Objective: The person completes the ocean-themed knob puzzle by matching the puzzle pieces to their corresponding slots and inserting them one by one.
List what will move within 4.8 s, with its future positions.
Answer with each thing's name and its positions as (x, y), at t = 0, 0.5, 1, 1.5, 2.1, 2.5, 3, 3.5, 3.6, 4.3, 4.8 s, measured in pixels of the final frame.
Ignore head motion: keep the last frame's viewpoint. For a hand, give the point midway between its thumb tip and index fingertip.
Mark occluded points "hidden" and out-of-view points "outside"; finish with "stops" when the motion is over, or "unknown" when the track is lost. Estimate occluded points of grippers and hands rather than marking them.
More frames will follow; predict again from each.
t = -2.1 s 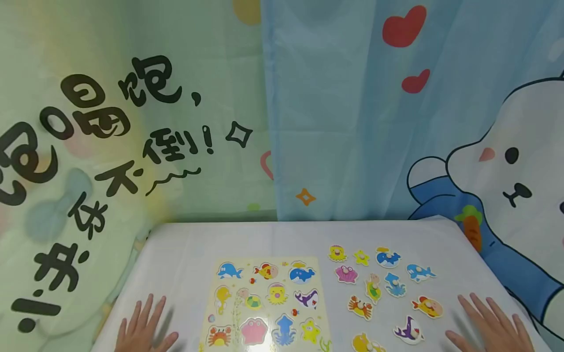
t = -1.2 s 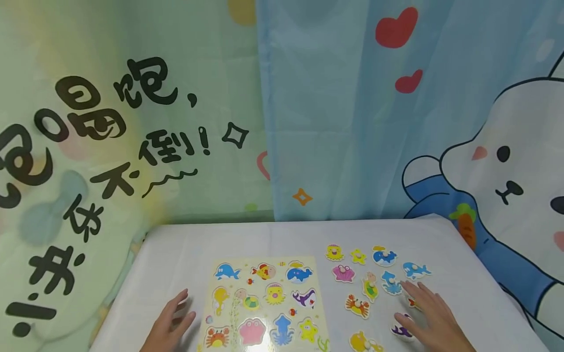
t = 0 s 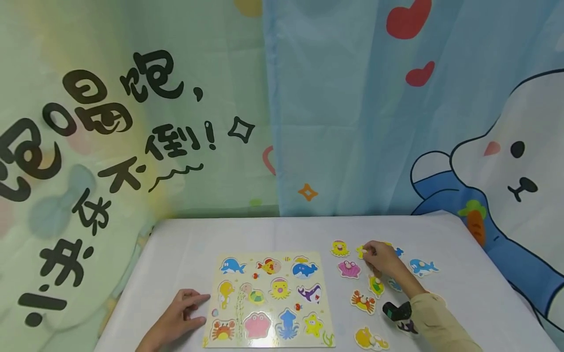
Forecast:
yellow starfish puzzle piece: (363, 252) (363, 252) (363, 252) (352, 261) (317, 308) (311, 322) stops
right hand: (372, 249) (372, 250) (371, 251) (361, 259) (328, 303) (322, 318) (321, 321) stops

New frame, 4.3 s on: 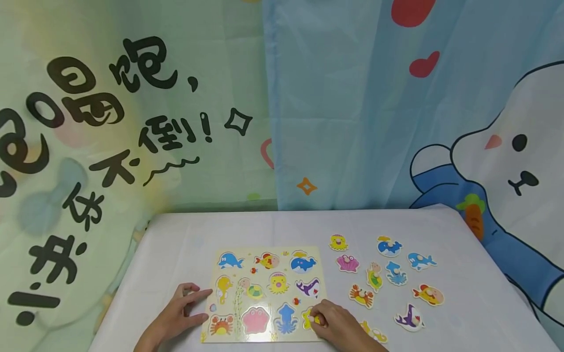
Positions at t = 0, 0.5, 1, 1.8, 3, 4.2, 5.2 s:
pink shell puzzle piece: (347, 263) (347, 263) (347, 263) (347, 263) (335, 263) (253, 321) (253, 321)
right hand: (321, 315) (321, 317) (321, 318) (337, 283) (343, 260) (268, 315) (267, 314)

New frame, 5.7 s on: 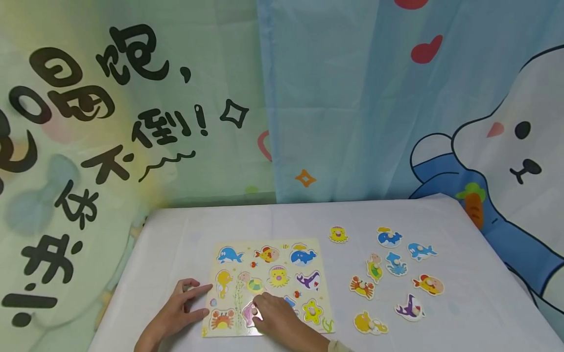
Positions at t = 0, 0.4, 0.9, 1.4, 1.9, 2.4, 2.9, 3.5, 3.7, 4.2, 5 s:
blue spouting whale puzzle piece: (389, 237) (389, 237) (389, 237) (389, 237) (389, 237) (389, 237) (389, 236) (388, 236) (387, 236) (387, 236) (372, 236)
right hand: (268, 308) (279, 310) (296, 322) (317, 320) (342, 298) (381, 248) (396, 234) (396, 234) (396, 235) (396, 234) (381, 233)

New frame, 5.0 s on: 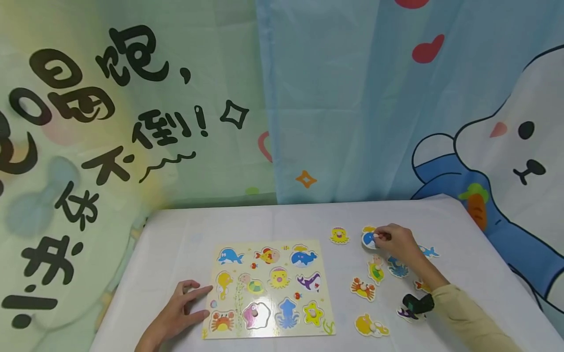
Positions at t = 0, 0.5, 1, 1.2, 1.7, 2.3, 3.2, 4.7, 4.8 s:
blue spouting whale puzzle piece: (373, 238) (328, 246) (301, 257) stops
right hand: (383, 234) (340, 244) (314, 253) (313, 255) (314, 255) (311, 254) (313, 255) (347, 232) (347, 232)

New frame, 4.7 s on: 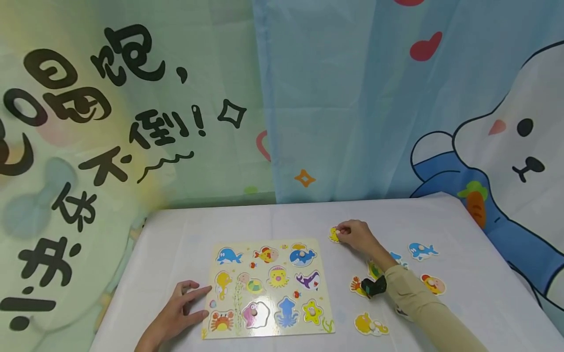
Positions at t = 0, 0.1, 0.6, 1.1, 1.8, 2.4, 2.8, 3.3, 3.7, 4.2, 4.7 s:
yellow octopus puzzle piece: (337, 235) (336, 235) (336, 235) (322, 241) (278, 275) stops
right hand: (346, 230) (346, 230) (346, 232) (333, 236) (293, 268) (290, 272) (290, 272) (288, 269) (293, 274) (305, 329) outside

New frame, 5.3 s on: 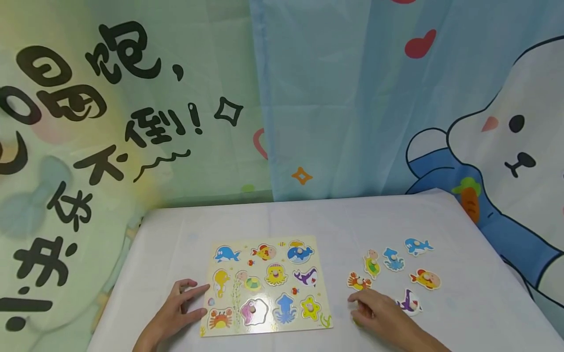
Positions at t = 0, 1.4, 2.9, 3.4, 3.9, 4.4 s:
red crab puzzle piece: (359, 282) (332, 278) (216, 319) (215, 319) (216, 320) (220, 319)
right hand: (356, 303) (341, 275) (233, 315) (235, 313) (237, 319) (281, 295)

